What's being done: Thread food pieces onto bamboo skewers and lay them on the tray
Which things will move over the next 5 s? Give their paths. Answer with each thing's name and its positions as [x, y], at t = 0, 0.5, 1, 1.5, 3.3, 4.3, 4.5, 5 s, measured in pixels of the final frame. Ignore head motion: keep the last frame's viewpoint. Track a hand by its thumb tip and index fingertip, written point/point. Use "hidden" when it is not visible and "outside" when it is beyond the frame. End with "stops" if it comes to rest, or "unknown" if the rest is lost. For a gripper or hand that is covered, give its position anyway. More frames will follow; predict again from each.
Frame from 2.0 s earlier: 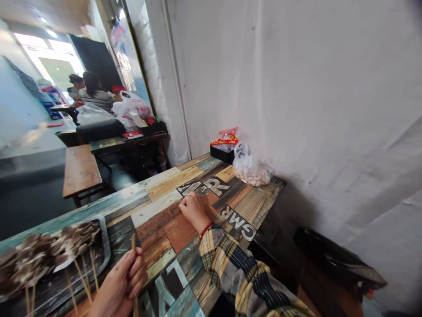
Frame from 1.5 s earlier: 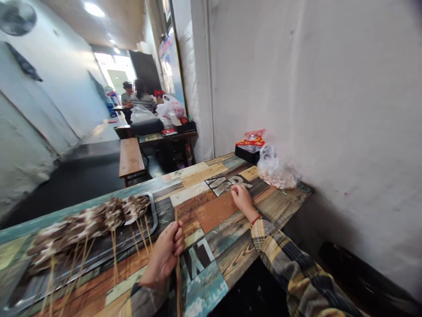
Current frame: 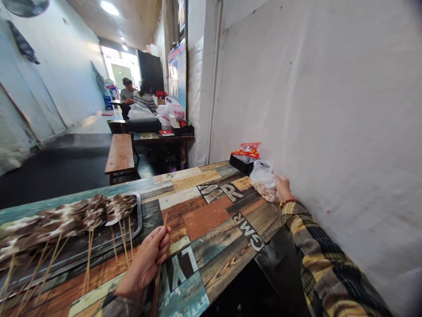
white plastic bag of meat pieces: hidden [228, 182] [182, 198] [182, 212] [185, 214] [188, 208] [180, 214] [180, 210]
bunch of bare bamboo skewers: [160, 264] [160, 252] [158, 280] [156, 295] [158, 295] [158, 288] [158, 287] [158, 295]
left hand: [170, 227]/[169, 234] [171, 225]/[170, 231] [162, 227]/[160, 234] [173, 234]/[175, 230] [173, 233]/[169, 238] [172, 233]/[171, 234] stops

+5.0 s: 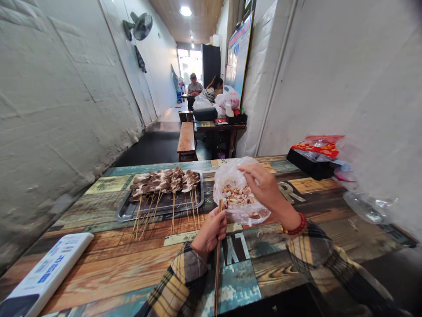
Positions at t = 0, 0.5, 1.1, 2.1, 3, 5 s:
white plastic bag of meat pieces: [240, 193] [241, 191] [236, 197] [228, 191] stops
bunch of bare bamboo skewers: [218, 256] [217, 255] [217, 253] [217, 250] [223, 251] [234, 230]
left hand: [230, 210]/[227, 210] [228, 208]/[223, 214] [222, 204]/[219, 207] [225, 207]/[226, 206] [221, 204]/[224, 204] [235, 223]/[227, 227]
right hand: [245, 177]/[235, 171] [237, 180]/[230, 175] [231, 224]/[225, 207] [246, 193]/[239, 192] [239, 191]/[232, 187] [231, 211]/[233, 216]

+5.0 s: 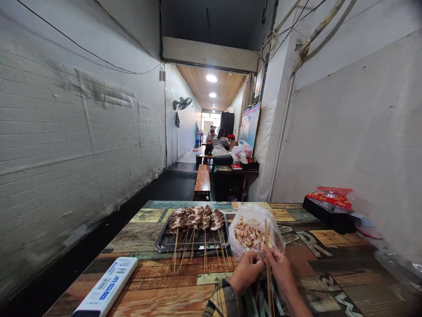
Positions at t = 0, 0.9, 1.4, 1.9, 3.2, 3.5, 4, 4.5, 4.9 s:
bunch of bare bamboo skewers: [269, 269] [305, 259] [317, 260] stops
single bamboo skewer: hidden [246, 238] [252, 240] [258, 242] [259, 240] hidden hidden hidden [269, 238]
left hand: [268, 262]/[261, 267] [249, 238]/[245, 245] unknown
right hand: [264, 248]/[264, 258] [305, 258]/[296, 250] [259, 218]/[253, 209] [267, 231]/[260, 229] [263, 235]/[256, 232] [265, 231]/[260, 229] [265, 236]/[260, 235] [276, 239]/[277, 249] [270, 240]/[261, 239]

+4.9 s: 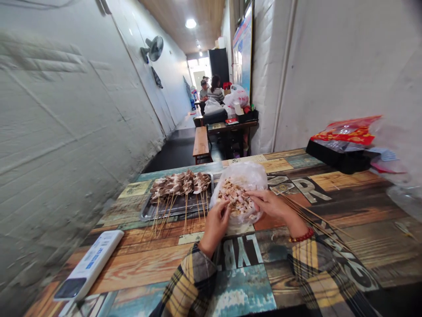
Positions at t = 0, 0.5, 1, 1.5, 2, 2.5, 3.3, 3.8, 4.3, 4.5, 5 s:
single bamboo skewer: [249, 197] [245, 210] [244, 200] [243, 200] [238, 201] [239, 205] [235, 204] [235, 205] [235, 204] [236, 201] [233, 204]
left hand: [230, 209]/[231, 202] [231, 208]/[229, 217] [230, 206]/[230, 214] [231, 207]/[232, 213] [230, 204]/[233, 204] [227, 202]/[229, 203] [223, 201]/[222, 200] [225, 202]/[226, 195] [225, 203]/[226, 202] stops
right hand: [250, 200]/[242, 199] [241, 213]/[237, 215] [247, 196]/[246, 194] [245, 198]/[242, 196] [234, 204]/[233, 202] [237, 202]/[232, 197] [239, 211]/[230, 201] stops

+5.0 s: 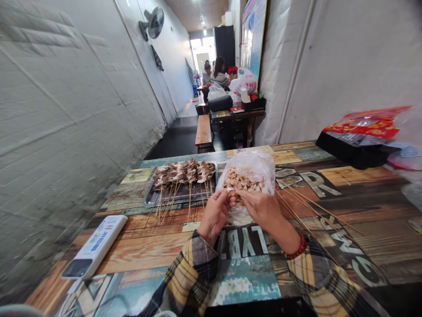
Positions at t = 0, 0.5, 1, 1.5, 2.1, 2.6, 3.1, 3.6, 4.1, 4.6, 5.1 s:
single bamboo skewer: [239, 194] [238, 195] [238, 195] [239, 197] [238, 198] [238, 196] [234, 199] [237, 198] [258, 182] [256, 179] [253, 187]
small pale meat piece: [230, 190] [230, 189] [231, 191] [231, 191] [230, 193] [233, 193] [228, 194] [233, 195] [254, 178] [252, 177] [247, 182]
left hand: [230, 191]/[230, 192] [230, 191]/[230, 190] [232, 191]/[232, 191] [233, 192]/[234, 192] [229, 191]/[235, 194] [235, 194]/[235, 204] [227, 191]/[228, 205] [234, 194]/[237, 206] [233, 191]/[234, 189] [253, 197]/[254, 197] [236, 189]/[234, 188]
right hand: [243, 199]/[235, 192] [241, 200]/[233, 194] [242, 200]/[234, 196] [240, 198]/[236, 201] [240, 200]/[237, 203] [238, 197]/[234, 203] [236, 199]/[234, 206] [238, 198]/[237, 206] [261, 181]/[257, 185] [257, 181]/[253, 184] [253, 186]/[250, 190]

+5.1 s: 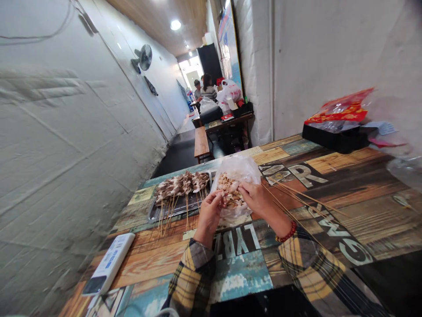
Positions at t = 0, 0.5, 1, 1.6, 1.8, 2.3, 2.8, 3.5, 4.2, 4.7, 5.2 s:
single bamboo skewer: [241, 189] [238, 195] [236, 201] [236, 202] [236, 202] [235, 202] [234, 203] [231, 202] [226, 200] [228, 201] [225, 206]
small pale meat piece: [235, 186] [232, 193] [229, 198] [229, 200] [229, 199] [229, 200] [227, 201] [227, 199] [225, 194] [224, 197] [220, 203]
left hand: [223, 194]/[223, 193] [217, 194]/[218, 192] [213, 194]/[219, 195] [213, 194]/[219, 193] [214, 194]/[219, 193] [214, 194]/[218, 193] [214, 194]/[218, 194] [220, 195]/[224, 194] [218, 195]/[221, 192] [223, 196]/[227, 194] [212, 192]/[219, 194]
right hand: [240, 188]/[238, 193] [237, 195]/[236, 201] [234, 200]/[236, 207] [234, 201]/[235, 207] [234, 201]/[235, 207] [233, 201]/[235, 208] [231, 202]/[231, 209] [230, 201]/[229, 207] [224, 203]/[223, 210] [227, 201]/[225, 208] [223, 206]/[223, 215]

